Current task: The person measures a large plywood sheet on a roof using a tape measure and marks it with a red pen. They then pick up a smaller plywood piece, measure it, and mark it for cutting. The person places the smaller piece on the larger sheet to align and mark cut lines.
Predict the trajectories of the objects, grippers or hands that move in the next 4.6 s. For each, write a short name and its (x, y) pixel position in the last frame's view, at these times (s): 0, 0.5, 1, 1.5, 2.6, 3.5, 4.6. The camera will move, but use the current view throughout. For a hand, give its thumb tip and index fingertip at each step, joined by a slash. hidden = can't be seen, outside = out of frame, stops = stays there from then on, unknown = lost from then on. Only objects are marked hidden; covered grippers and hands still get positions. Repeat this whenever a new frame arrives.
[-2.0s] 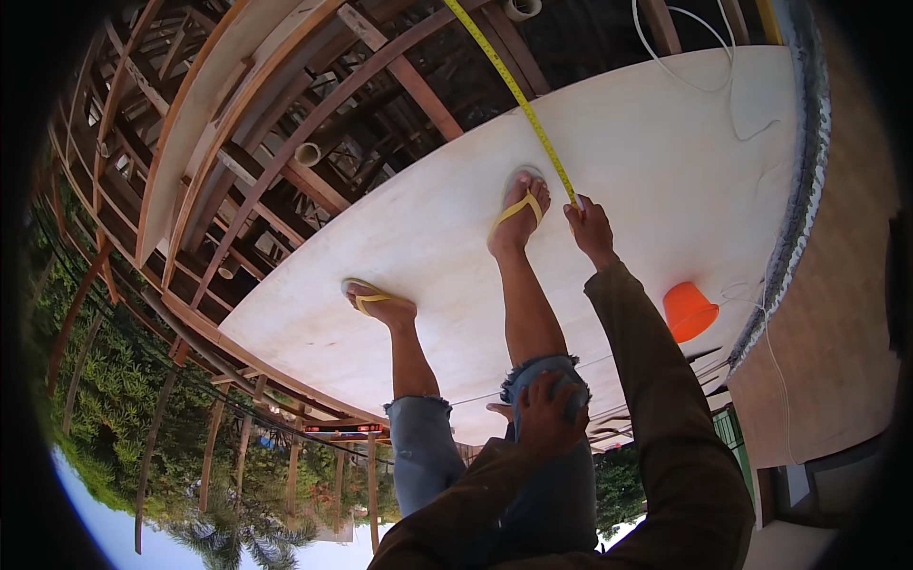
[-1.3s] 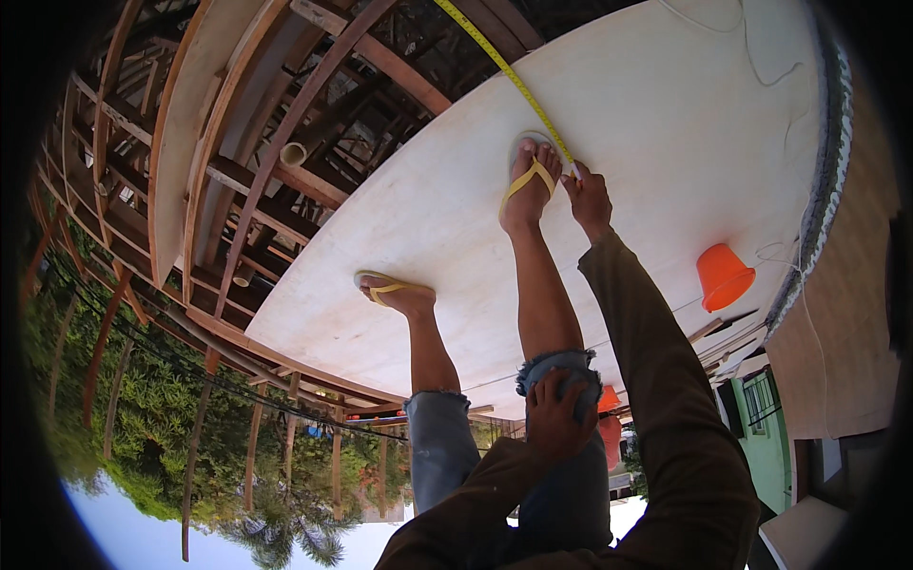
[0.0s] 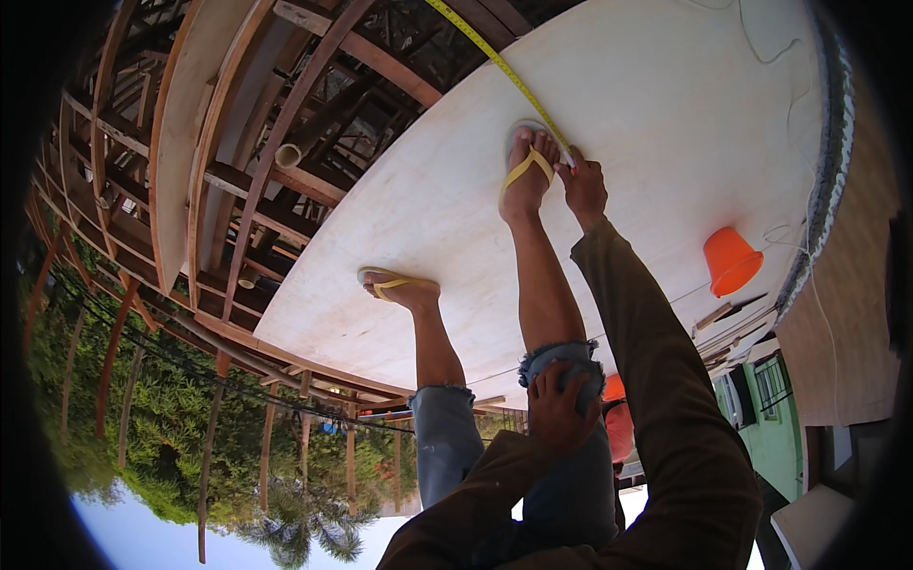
yellow tape measure: (549, 124) (550, 123) (550, 123) (553, 136) (407, 499) (389, 566) (582, 476)
red and white pen: (569, 160) (569, 160) (569, 159) (568, 159) (384, 492) outside hidden
left hand: (596, 399)/(587, 374) (594, 400)/(587, 374) (596, 399)/(588, 373) (606, 398)/(597, 368) (360, 478)/(388, 468) (354, 568)/(358, 558) (559, 476)/(569, 469)
right hand: (556, 167)/(572, 149) (555, 167)/(572, 150) (556, 165)/(572, 149) (556, 165)/(570, 150) (381, 500)/(387, 484) outside (455, 489)/(443, 475)

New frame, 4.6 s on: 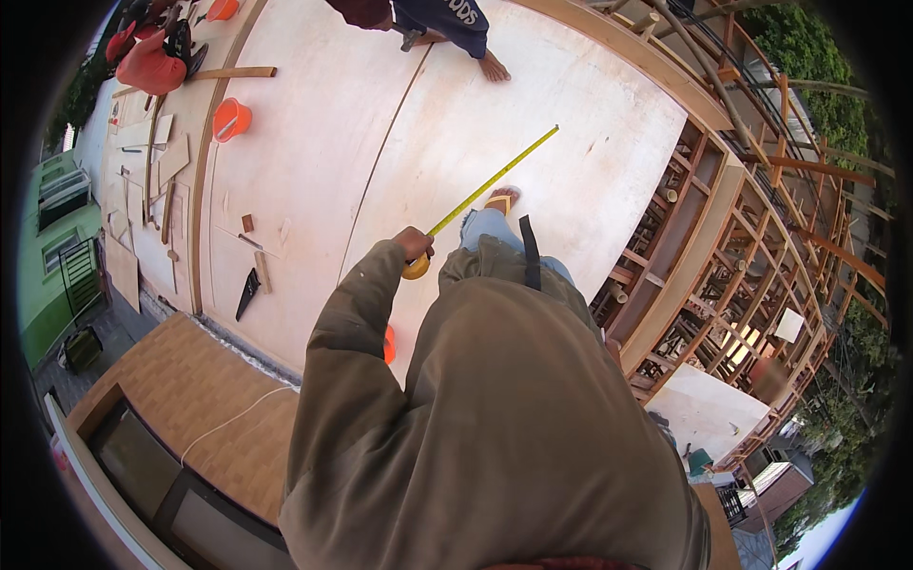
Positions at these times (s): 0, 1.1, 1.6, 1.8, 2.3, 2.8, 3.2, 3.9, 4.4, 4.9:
yellow tape measure: (415, 265) (405, 356) (284, 312) (266, 288) (228, 217) (204, 146) (192, 114) (170, 86) (161, 98) (144, 103)
red and white pen: hidden (546, 222) (396, 175) (396, 164) (346, 47) (369, 50) (333, 109) (252, 12) (272, 7) (301, 36)
left hand: (433, 240)/(430, 252) (385, 343)/(400, 345) (271, 289)/(283, 295) (255, 264)/(266, 271) (223, 191)/(233, 202) (212, 118)/(217, 131) (206, 90)/(209, 100) (191, 67)/(193, 80) (185, 85)/(185, 92) (166, 97)/(165, 104)
right hand: (593, 338)/(597, 338) (535, 235)/(544, 236) (385, 186)/(404, 179) (386, 173)/(404, 171) (335, 53)/(351, 53) (355, 52)/(368, 60) (321, 109)/(330, 119) (242, 7)/(248, 13) (264, 3)/(265, 10) (300, 23)/(298, 31)

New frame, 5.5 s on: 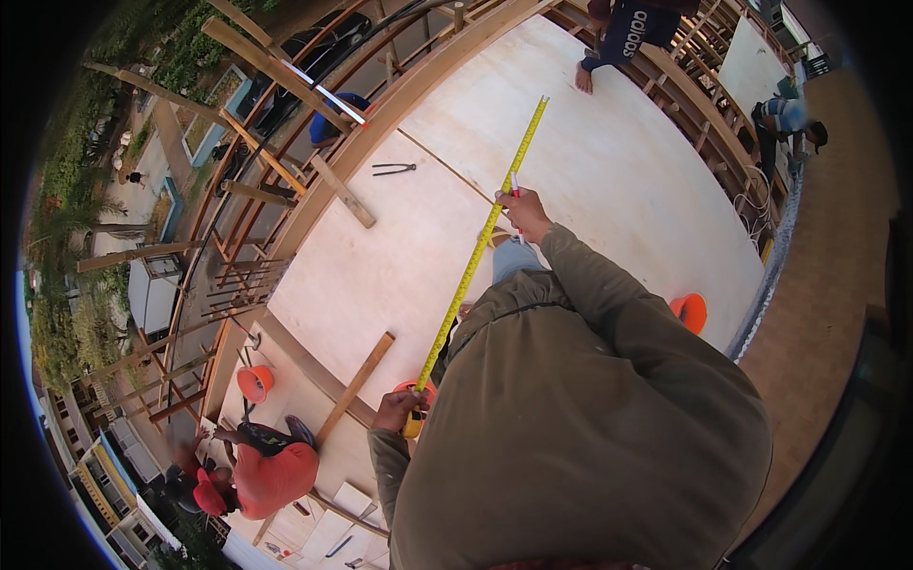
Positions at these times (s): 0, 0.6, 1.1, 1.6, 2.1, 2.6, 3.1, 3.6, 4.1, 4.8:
yellow tape measure: (414, 423) (405, 345) (377, 227) (373, 170) (380, 108) (430, 110) (504, 164) (553, 191) (478, 139) (447, 122)
red and white pen: (515, 192) (449, 197) (443, 146) (437, 121) (400, 92) (439, 96) (517, 161) (543, 170) (488, 141) (457, 125)
left hand: (419, 394)/(425, 405) (404, 310)/(416, 318) (346, 180)/(381, 198) (373, 133)/(388, 149) (386, 97)/(400, 101) (439, 97)/(445, 107) (389, 125)/(390, 132) (350, 144)/(349, 148) (380, 133)/(379, 138) (427, 113)/(434, 124)
right hand: (496, 194)/(501, 203) (430, 208)/(441, 218) (429, 155)/(435, 165) (424, 127)/(431, 137) (381, 83)/(389, 103) (420, 84)/(419, 104) (495, 149)/(497, 169) (525, 174)/(542, 194) (465, 133)/(478, 148) (431, 118)/(452, 130)

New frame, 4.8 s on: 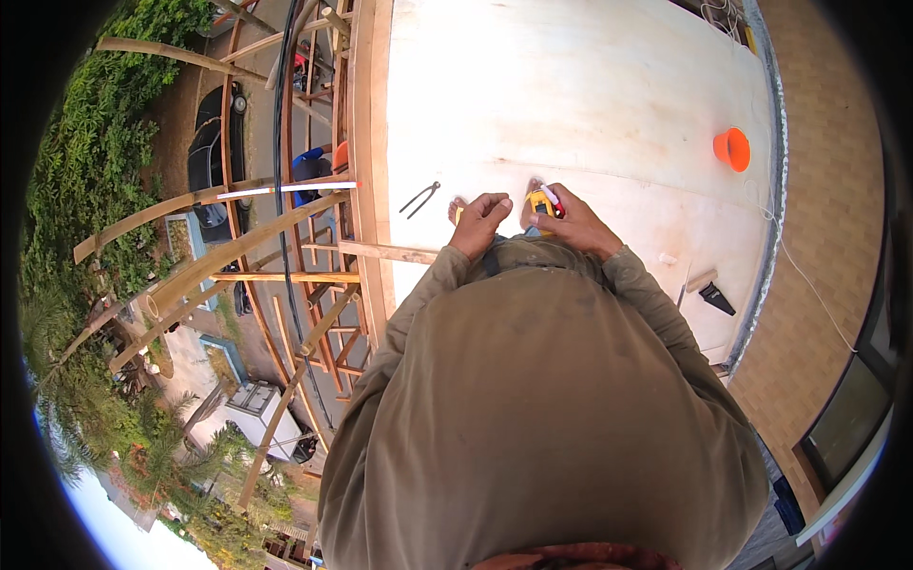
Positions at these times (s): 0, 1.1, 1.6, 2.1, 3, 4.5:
yellow tape measure: (541, 204) (454, 255) (380, 312) (401, 288) (479, 305) (405, 53)
red and white pen: (553, 201) (634, 155) (808, 255) (714, 192) (459, 102) (506, 117)
left hand: (507, 202)/(508, 198) (457, 235)/(452, 241) (338, 288)/(339, 287) (386, 277)/(382, 282) (476, 310)/(483, 314) (404, 42)/(409, 45)
right hand: (535, 219)/(541, 200) (612, 155)/(611, 161) (809, 228)/(805, 238) (715, 167)/(709, 172) (452, 120)/(459, 124) (492, 118)/(495, 128)

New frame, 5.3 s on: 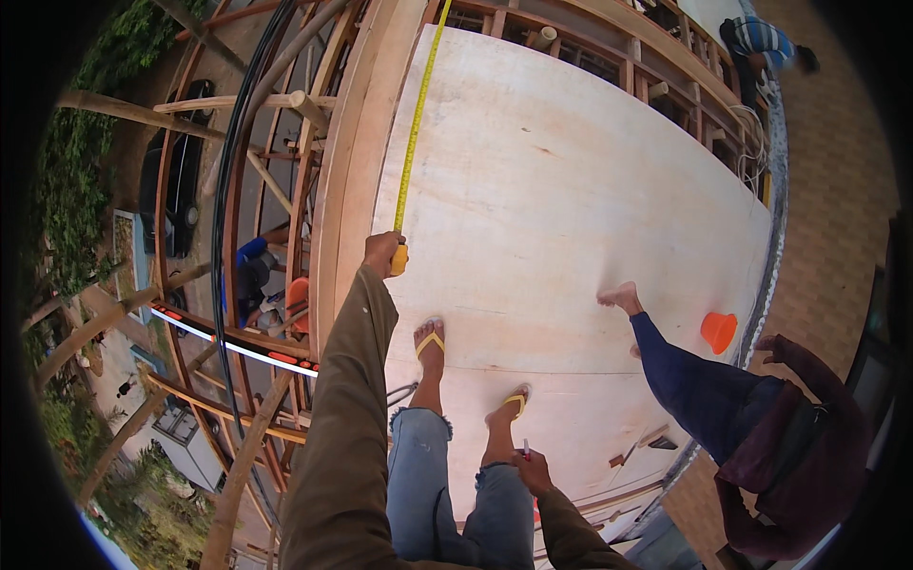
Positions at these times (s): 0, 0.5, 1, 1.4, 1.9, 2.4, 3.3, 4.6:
yellow tape measure: (398, 259) (384, 284) (383, 287) (383, 287) (384, 287) (385, 286) (403, 275) (660, 495)
red and white pen: (526, 450) (531, 444) (519, 426) (515, 425) (512, 432) (509, 434) (536, 464) (551, 545)
left hand: (400, 235)/(402, 242) (380, 261)/(383, 272) (378, 264)/(378, 275) (377, 265)/(375, 275) (379, 265)/(377, 275) (379, 264)/(378, 274) (406, 244)/(412, 246) (673, 487)/(672, 492)
right hand: (514, 455)/(512, 460) (518, 445)/(517, 448) (508, 428)/(509, 432) (501, 426)/(502, 429) (498, 434)/(501, 437) (495, 436)/(497, 439) (524, 468)/(522, 471) (552, 547)/(542, 545)

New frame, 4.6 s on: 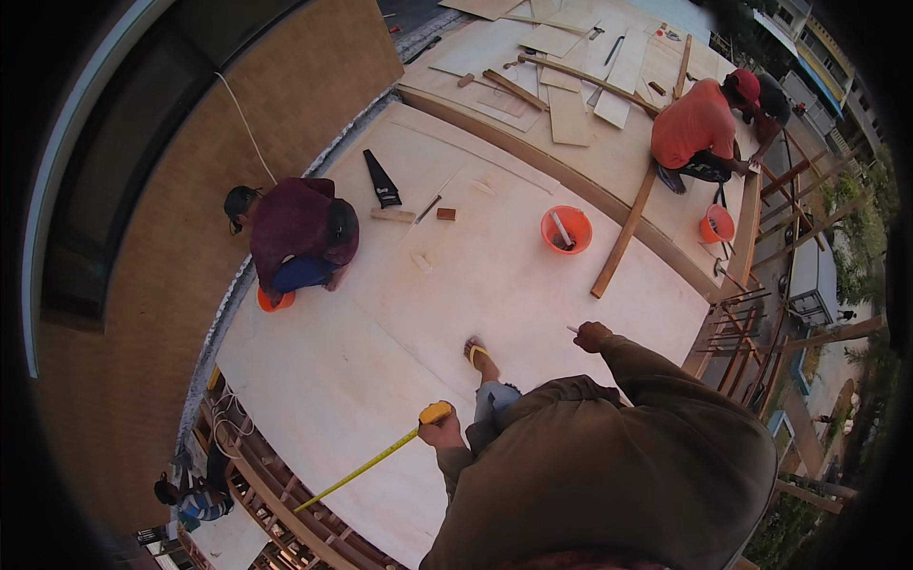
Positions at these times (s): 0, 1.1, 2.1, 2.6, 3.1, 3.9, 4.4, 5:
yellow tape measure: (435, 413) (479, 154) (415, 77) (433, 39) (447, 2) outside outside outside
red and white pen: (575, 331) (577, 208) (557, 115) (540, 86) (534, 11) (515, 7) outside outside
left hand: (418, 415)/(420, 411) (481, 142)/(490, 140) (423, 69)/(428, 73) (439, 35)/(442, 38) outside/(453, 3) outside outside outside
right hand: (576, 339)/(584, 337) (573, 214)/(579, 221) (549, 116)/(553, 124) (534, 85)/(541, 91) (529, 11)/(533, 16) (509, 6)/(513, 10) outside outside

